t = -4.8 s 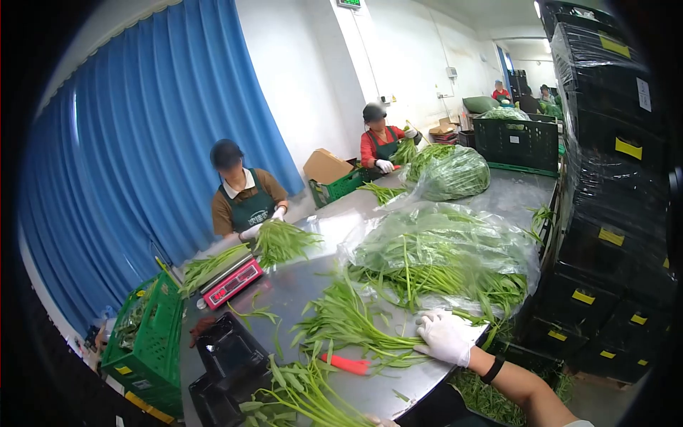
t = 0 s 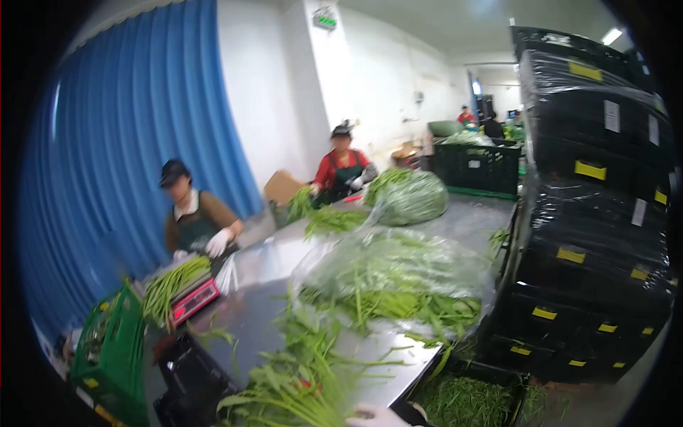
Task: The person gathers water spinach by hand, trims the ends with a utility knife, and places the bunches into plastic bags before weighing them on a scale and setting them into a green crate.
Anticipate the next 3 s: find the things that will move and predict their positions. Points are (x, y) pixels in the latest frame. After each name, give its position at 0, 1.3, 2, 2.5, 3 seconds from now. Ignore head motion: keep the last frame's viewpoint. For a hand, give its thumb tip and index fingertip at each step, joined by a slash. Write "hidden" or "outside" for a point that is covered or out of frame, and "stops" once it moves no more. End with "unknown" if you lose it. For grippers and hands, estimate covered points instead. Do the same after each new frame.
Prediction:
bunch of water spinach: (293, 397) (297, 413) (296, 410) (294, 413) (286, 413)
right hand: (348, 422)/(349, 418) (357, 405)/(354, 396) (403, 397)/(389, 399) (363, 412)/(370, 416) (342, 421)/(334, 403)

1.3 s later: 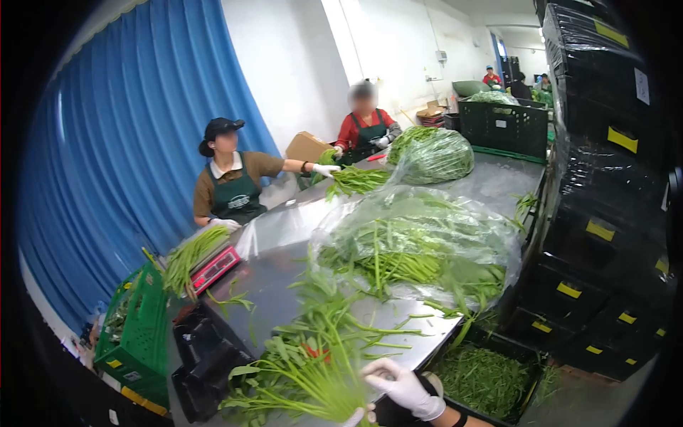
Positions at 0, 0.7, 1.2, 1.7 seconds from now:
right hand: (366, 380)/(363, 369) (412, 376)/(398, 376) (371, 388)/(378, 392) (347, 396)/(341, 376)

